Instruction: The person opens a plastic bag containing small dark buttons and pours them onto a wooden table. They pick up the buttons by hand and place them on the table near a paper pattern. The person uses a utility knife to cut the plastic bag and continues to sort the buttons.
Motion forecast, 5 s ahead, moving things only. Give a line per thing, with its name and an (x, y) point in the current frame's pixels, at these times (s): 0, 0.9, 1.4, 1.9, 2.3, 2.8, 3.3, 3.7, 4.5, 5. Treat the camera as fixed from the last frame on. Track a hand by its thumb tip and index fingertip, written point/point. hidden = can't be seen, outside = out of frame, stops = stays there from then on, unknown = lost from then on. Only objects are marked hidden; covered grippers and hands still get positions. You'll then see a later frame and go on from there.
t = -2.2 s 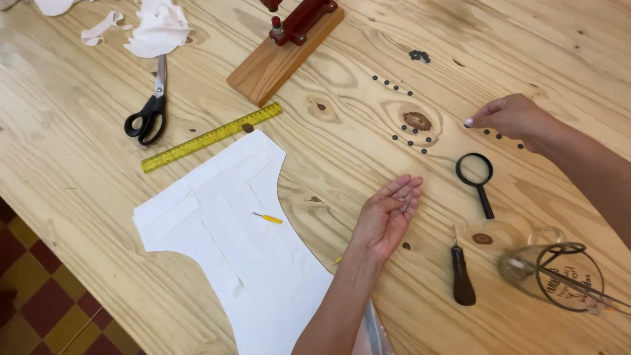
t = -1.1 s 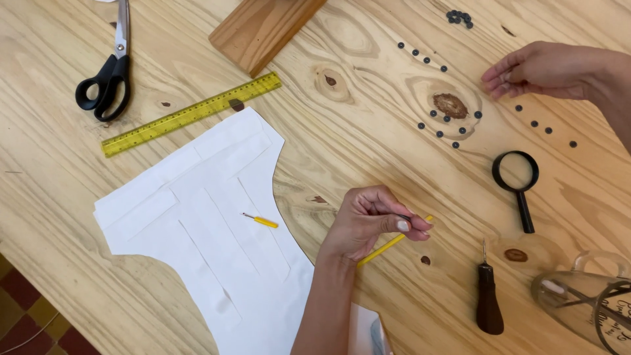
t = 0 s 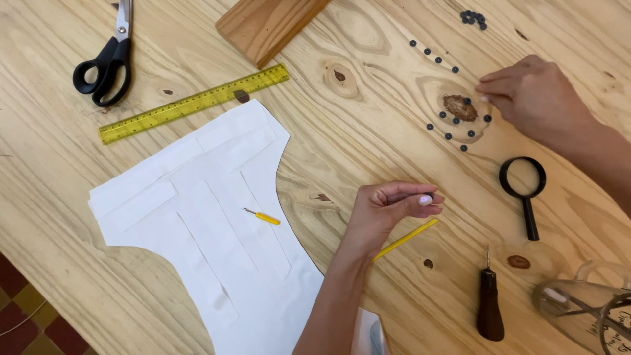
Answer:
small dark button: (430, 196) (442, 112) (449, 93) hidden hidden hidden hidden hidden hidden hidden
left hand: (430, 200)/(435, 189) (428, 190)/(389, 160) (433, 189)/(399, 149) (411, 254)/(421, 224) outside outside outside outside outside outside
right hand: (484, 96)/(478, 88) (444, 116)/(445, 115) (468, 90)/(452, 93) outside outside outside outside outside outside outside

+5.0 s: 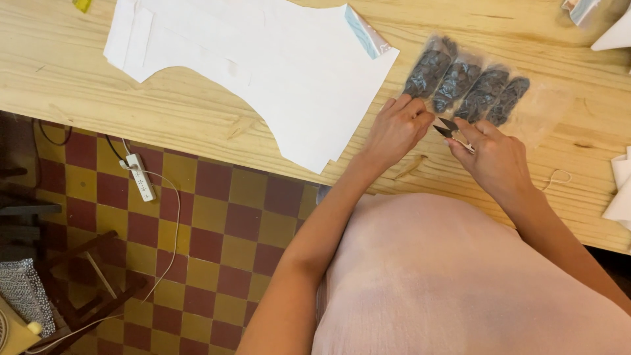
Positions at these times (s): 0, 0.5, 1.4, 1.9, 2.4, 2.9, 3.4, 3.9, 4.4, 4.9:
clear plastic bag of dark buttons: (469, 89) (469, 91) (469, 89) (475, 102) (461, 98) (457, 90) (449, 92) (442, 92) (437, 91) (451, 92)
small thread snips: (452, 133) (450, 135) (448, 135) (548, 98) (563, 89) (567, 93) stops
left hand: (429, 116)/(426, 123) (426, 116)/(422, 127) (430, 119)/(435, 120) (434, 90)/(444, 96) (411, 138)/(405, 146) (421, 122)/(421, 124) (421, 124)/(422, 127) (417, 124)/(414, 128) (409, 135)/(421, 119) (422, 152)/(434, 121)
right hand: (451, 143)/(458, 120) (448, 141)/(452, 122) (442, 137)/(439, 123) (537, 99)/(545, 85) (563, 87)/(585, 67) (430, 124)/(428, 111) (434, 123)/(433, 109) (423, 127)/(430, 109) (431, 122)/(438, 103) (436, 133)/(440, 112)

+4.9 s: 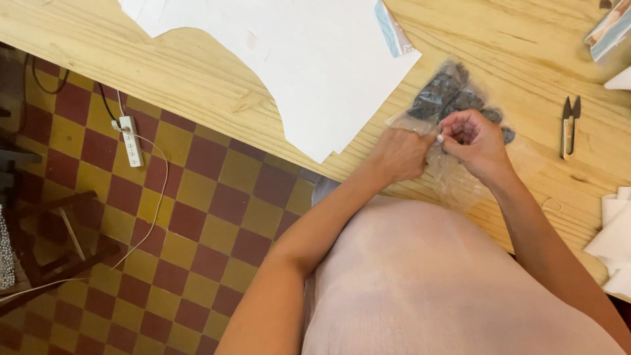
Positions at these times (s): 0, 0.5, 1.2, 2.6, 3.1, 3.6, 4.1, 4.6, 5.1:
clear plastic bag of dark buttons: (459, 105) (474, 112) (471, 112) (479, 96) (481, 96) (481, 95) (479, 94) (482, 93) (479, 85)
small handful of dark buttons: hidden hidden hidden hidden hidden hidden (442, 120) (420, 125) (398, 120)
left hand: (422, 159)/(438, 131) (437, 137)/(474, 106) (421, 150)/(449, 123) (442, 124)/(447, 125) (437, 125)/(452, 106) (439, 121)/(448, 116) (441, 127)/(437, 118) (434, 133)/(432, 126) (401, 105)/(411, 117)
right hand: (439, 141)/(447, 122) (487, 76)/(507, 50) (500, 67)/(495, 70) (511, 54)/(505, 56) (512, 55)/(505, 56) (512, 54)/(505, 55) (513, 57)/(505, 55) (516, 48)/(512, 50) (445, 118)/(440, 118)

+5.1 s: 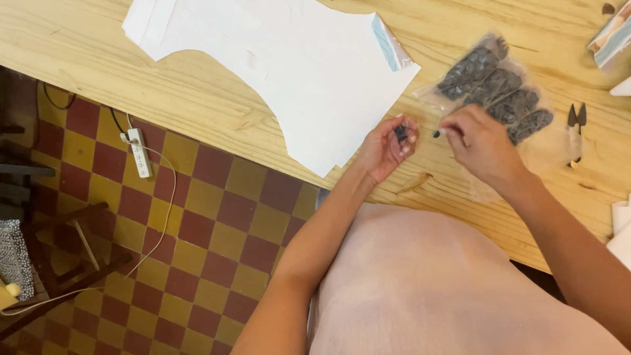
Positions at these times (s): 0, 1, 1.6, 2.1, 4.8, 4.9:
small handful of dark buttons: (400, 132) (419, 99) (428, 86) (428, 80) outside outside
left hand: (404, 117)/(414, 129) (414, 100)/(431, 89) (419, 82)/(439, 73) (401, 65)/(441, 65) outside outside
right hand: (448, 129)/(443, 129) (459, 125)/(461, 117) (476, 113)/(482, 98) (472, 114)/(478, 96) unknown

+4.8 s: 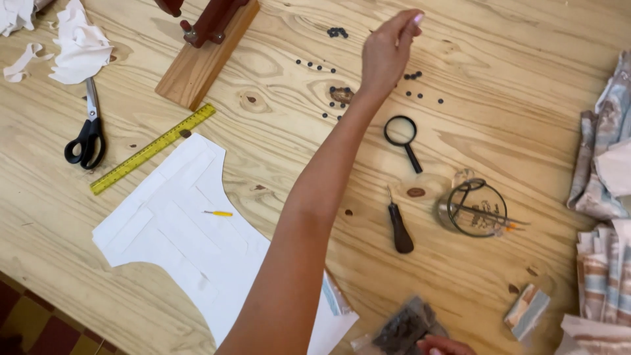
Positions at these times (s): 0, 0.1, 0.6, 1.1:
left hand: (417, 30)/(422, 21) (397, 66)/(405, 57) outside outside

